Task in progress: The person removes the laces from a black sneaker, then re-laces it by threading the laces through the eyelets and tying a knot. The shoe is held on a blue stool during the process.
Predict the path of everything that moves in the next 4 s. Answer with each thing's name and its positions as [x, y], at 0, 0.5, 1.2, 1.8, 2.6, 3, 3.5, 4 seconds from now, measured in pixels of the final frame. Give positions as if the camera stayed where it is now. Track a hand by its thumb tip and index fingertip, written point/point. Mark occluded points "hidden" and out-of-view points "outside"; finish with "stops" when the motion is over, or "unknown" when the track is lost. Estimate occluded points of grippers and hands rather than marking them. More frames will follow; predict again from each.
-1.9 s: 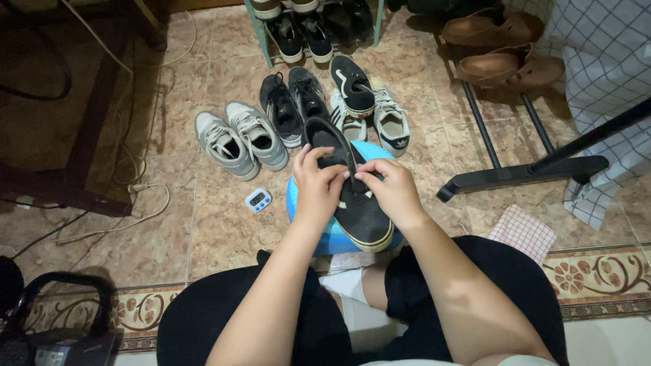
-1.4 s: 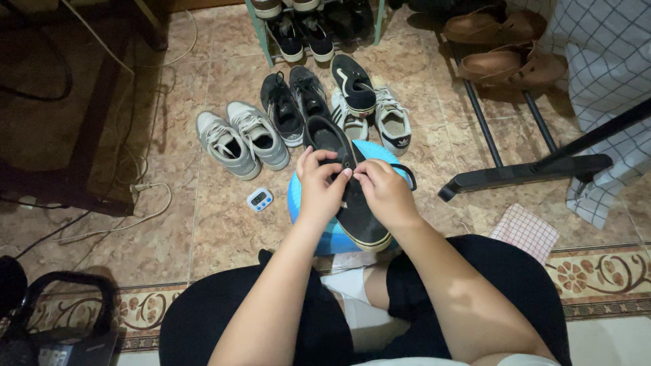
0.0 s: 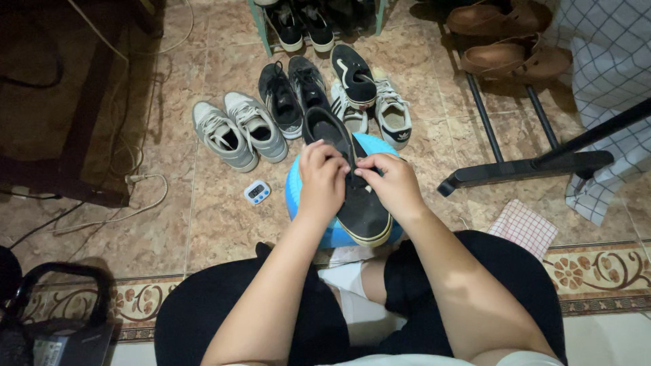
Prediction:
black sneaker with white stripe: [348, 179] [348, 179] [340, 177] [341, 179] [346, 184] [330, 167] [330, 167] [337, 182]
black shoelace: [354, 178] [355, 176] [337, 177] [345, 174] [343, 164] [380, 141] [360, 135] [340, 173]
left hand: [347, 169]/[344, 166] [337, 165]/[341, 159] [329, 175]/[324, 173] [342, 169]/[347, 157] [322, 152]/[314, 110] [311, 151]/[304, 125] [308, 157]/[305, 157] [339, 175]/[329, 180]
right hand: [359, 172]/[361, 164] [364, 169]/[365, 163] [350, 190]/[350, 177] [343, 180]/[348, 170] [338, 181]/[355, 130] [408, 124]/[394, 135] [420, 127]/[430, 109] [346, 167]/[345, 165]

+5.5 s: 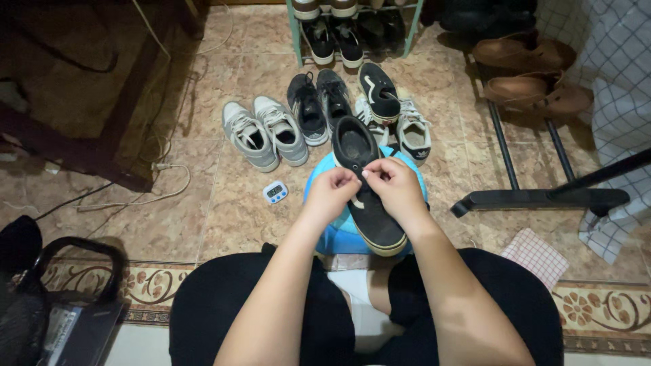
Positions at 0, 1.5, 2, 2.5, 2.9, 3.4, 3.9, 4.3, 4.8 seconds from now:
black sneaker with white stripe: [366, 187] [361, 185] [355, 181] [368, 173] [367, 169] [369, 170] [378, 174] [375, 177] [370, 175]
black shoelace: [361, 179] [385, 178] [372, 169] [384, 172] [382, 171] [371, 177] [390, 196] [398, 210] [366, 182]
left hand: [360, 184]/[358, 185] [351, 179]/[341, 179] [353, 179]/[344, 177] [347, 168]/[339, 169] [356, 175]/[347, 174] [360, 179]/[355, 175] [356, 173]/[350, 171] [360, 180]/[354, 177] [362, 183]/[359, 172]
right hand: [365, 176]/[368, 172] [413, 198]/[409, 195] [367, 185]/[373, 173] [401, 201]/[403, 196] [391, 195]/[399, 184] [370, 187]/[382, 180] [404, 223]/[411, 224] [411, 238]/[410, 221] [367, 187]/[377, 182]

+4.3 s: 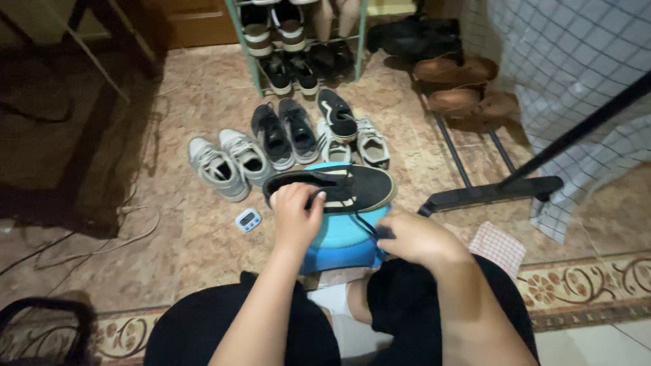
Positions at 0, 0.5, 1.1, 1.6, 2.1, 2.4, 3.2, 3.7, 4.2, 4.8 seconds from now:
black shoelace: [362, 220] [330, 197] [329, 197] [331, 197] [334, 194] [336, 190] [330, 198] stops
right hand: [377, 244]/[375, 228] [331, 202]/[340, 196] [331, 200]/[340, 199] [334, 196]/[337, 195] [340, 197]/[340, 193] [343, 191]/[343, 187] [331, 199]/[337, 197] [334, 199]/[342, 201] [332, 203]/[339, 201] [338, 200]/[342, 200]

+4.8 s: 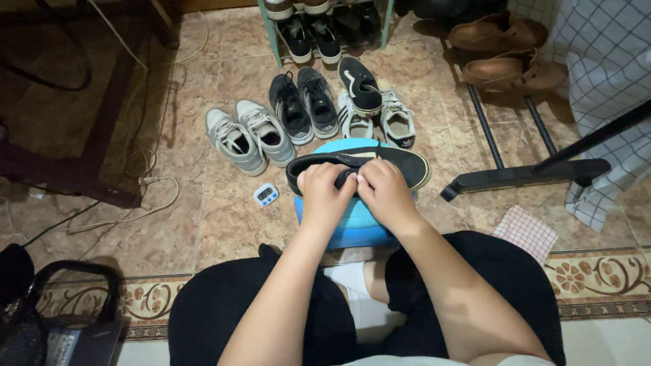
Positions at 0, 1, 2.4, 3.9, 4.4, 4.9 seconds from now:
black shoelace: [356, 175] [386, 175] [376, 200] [372, 204] [371, 207] [359, 174]
left hand: [355, 178]/[347, 174] [365, 196]/[367, 192] [363, 193]/[363, 197] [352, 196]/[356, 186] [357, 196]/[358, 186] [352, 176]/[347, 174]
right hand: [360, 179]/[365, 178] [382, 184]/[385, 181] [382, 186]/[379, 180] [360, 178]/[360, 178] [364, 187]/[364, 190] [361, 179]/[370, 176]

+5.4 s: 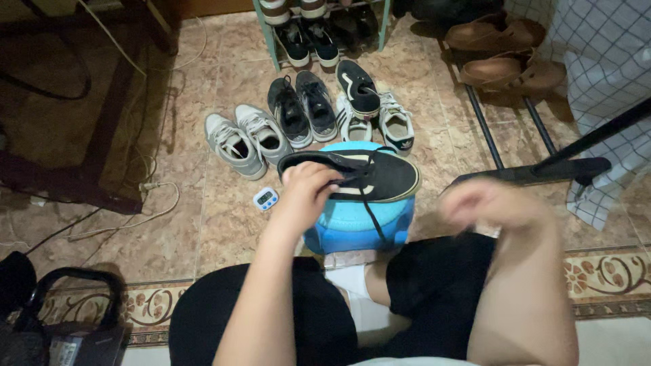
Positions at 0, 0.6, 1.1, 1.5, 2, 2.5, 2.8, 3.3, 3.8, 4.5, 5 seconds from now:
black shoelace: [366, 193] [373, 176] [364, 180] [365, 183] [366, 239] [356, 192] [351, 191] [374, 208] stops
left hand: [335, 188]/[339, 178] [335, 187]/[321, 164] [338, 175]/[335, 168] [347, 186]/[342, 178] [352, 191]/[352, 183] [332, 186]/[343, 165] [337, 179]/[337, 167] [341, 182]/[339, 174] stops
right hand: [457, 218]/[447, 216] [381, 175]/[388, 173] [374, 181]/[374, 175] [376, 183]/[376, 180] [383, 237]/[373, 234] [362, 193]/[362, 182] [358, 189]/[359, 180] [362, 186]/[363, 177] [363, 189]/[363, 178] [365, 189]/[363, 180] [371, 187]/[369, 177]

